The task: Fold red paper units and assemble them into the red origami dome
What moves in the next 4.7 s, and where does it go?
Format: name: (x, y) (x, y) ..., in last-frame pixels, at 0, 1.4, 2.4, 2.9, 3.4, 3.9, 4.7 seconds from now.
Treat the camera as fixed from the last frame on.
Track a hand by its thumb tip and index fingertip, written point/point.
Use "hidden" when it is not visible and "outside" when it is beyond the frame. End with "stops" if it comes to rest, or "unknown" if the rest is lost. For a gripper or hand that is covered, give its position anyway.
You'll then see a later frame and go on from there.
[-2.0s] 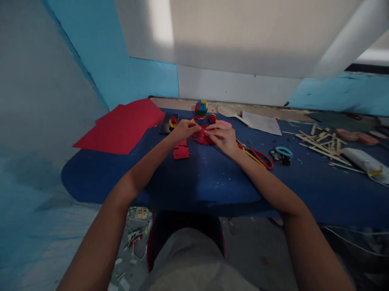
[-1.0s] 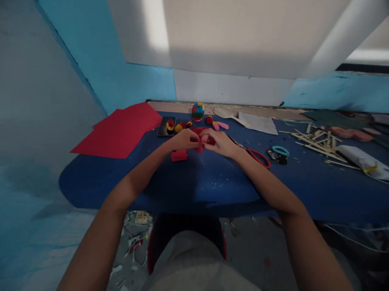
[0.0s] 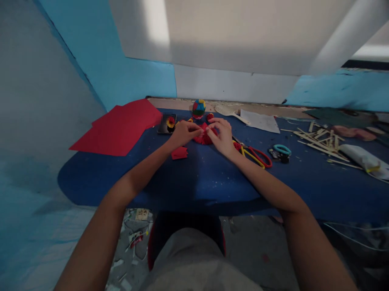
right hand: (206, 128)/(207, 131) (207, 130)/(205, 131) (207, 129)/(207, 128) (207, 134)/(204, 137) (206, 132)/(205, 132) (204, 138)/(201, 133) (205, 131)/(206, 129)

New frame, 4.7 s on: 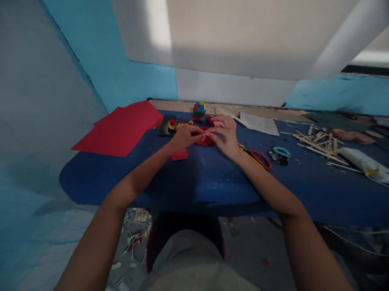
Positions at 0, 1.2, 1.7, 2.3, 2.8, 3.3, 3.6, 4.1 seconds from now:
red paper piece: (205, 134) (206, 136) (204, 131) (202, 129) (204, 130) (206, 130) (206, 133) (207, 149)
left hand: (207, 135)/(206, 137) (204, 137)/(204, 138) (201, 131)/(201, 134) (201, 126)/(202, 129) (203, 128)/(202, 133) (206, 131)/(208, 131) (205, 134)/(207, 135) (182, 143)/(181, 141)
right hand: (206, 132)/(207, 131) (208, 135)/(206, 137) (206, 131)/(204, 132) (204, 135)/(199, 132) (204, 133)/(204, 130) (208, 129)/(206, 130) (207, 132)/(206, 133) (207, 149)/(204, 150)

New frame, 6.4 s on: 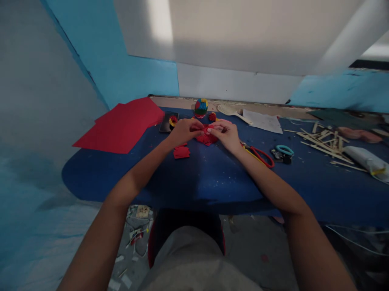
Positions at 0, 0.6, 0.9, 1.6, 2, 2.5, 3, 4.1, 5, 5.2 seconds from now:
left hand: (204, 133)/(204, 130) (207, 137)/(204, 139) (205, 134)/(203, 137) (205, 128)/(205, 128) (203, 132)/(205, 133) (205, 130)/(206, 130) (206, 129)/(208, 130) (204, 127)/(202, 129) (200, 127)/(201, 134) (202, 129)/(201, 134)
right hand: (206, 130)/(208, 128) (206, 133)/(208, 136) (205, 129)/(207, 130) (208, 134)/(205, 134) (207, 132)/(207, 134) (206, 131)/(207, 128) (210, 127)/(210, 130) (212, 128)/(210, 125) (209, 133)/(203, 133) (208, 135)/(203, 134)

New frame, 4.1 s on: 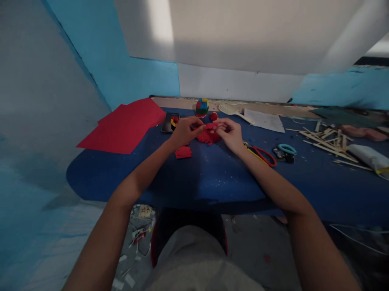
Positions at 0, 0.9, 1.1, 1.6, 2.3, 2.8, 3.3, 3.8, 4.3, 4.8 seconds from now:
red paper piece: (210, 127) (206, 130) (207, 130) (207, 135) (207, 129) (209, 130) (209, 130) (209, 127) (210, 128) (210, 132)
left hand: (206, 127)/(204, 129) (202, 127)/(203, 133) (204, 129)/(203, 134) (204, 137)/(205, 142) (205, 130)/(207, 135) (208, 134)/(207, 139) (204, 132)/(204, 138) (207, 130)/(208, 136) (207, 131)/(207, 136) (210, 131)/(208, 135)
right hand: (214, 128)/(212, 125) (211, 133)/(205, 133) (210, 135)/(205, 134) (209, 136)/(208, 125) (212, 130)/(210, 132) (213, 129)/(213, 132) (209, 128)/(211, 131) (209, 129)/(215, 122) (212, 124)/(208, 125) (212, 133)/(209, 131)

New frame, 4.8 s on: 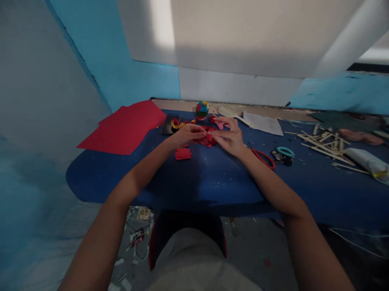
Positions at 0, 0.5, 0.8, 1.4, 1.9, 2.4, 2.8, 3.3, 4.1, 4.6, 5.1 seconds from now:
left hand: (210, 133)/(207, 137) (207, 134)/(205, 136) (207, 134)/(206, 137) (206, 132)/(204, 137) (205, 134)/(206, 138) (201, 126)/(203, 130) (207, 133)/(206, 137) (206, 128)/(206, 129) (206, 135)/(206, 137) (205, 133)/(204, 135) (203, 130)/(204, 135)

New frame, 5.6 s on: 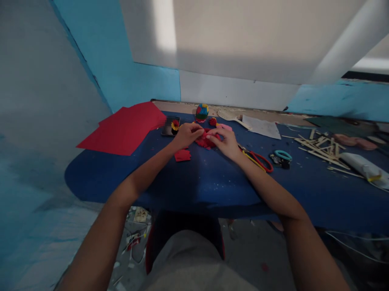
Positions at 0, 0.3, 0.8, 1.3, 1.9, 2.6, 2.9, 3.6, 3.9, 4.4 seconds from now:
red paper piece: (205, 134) (208, 134) (208, 136) (211, 146) (214, 150) stops
red paper piece: hidden hidden hidden (183, 144) (192, 133) (206, 132) stops
left hand: (203, 130)/(204, 135) (208, 132)/(206, 138) (206, 136)/(205, 139) (183, 148)/(178, 145) (190, 137)/(192, 136) (204, 134)/(204, 135) (206, 135)/(206, 135) (207, 135)/(205, 136) (206, 132)/(205, 136) (206, 138)/(204, 140)
right hand: (208, 135)/(206, 136) (210, 134)/(207, 131) (210, 135)/(207, 137) (213, 145)/(208, 145) (215, 132)/(214, 125) (209, 133)/(210, 133) (209, 133)/(212, 133) (211, 131)/(214, 132) (211, 130)/(215, 132) (208, 133)/(218, 129)

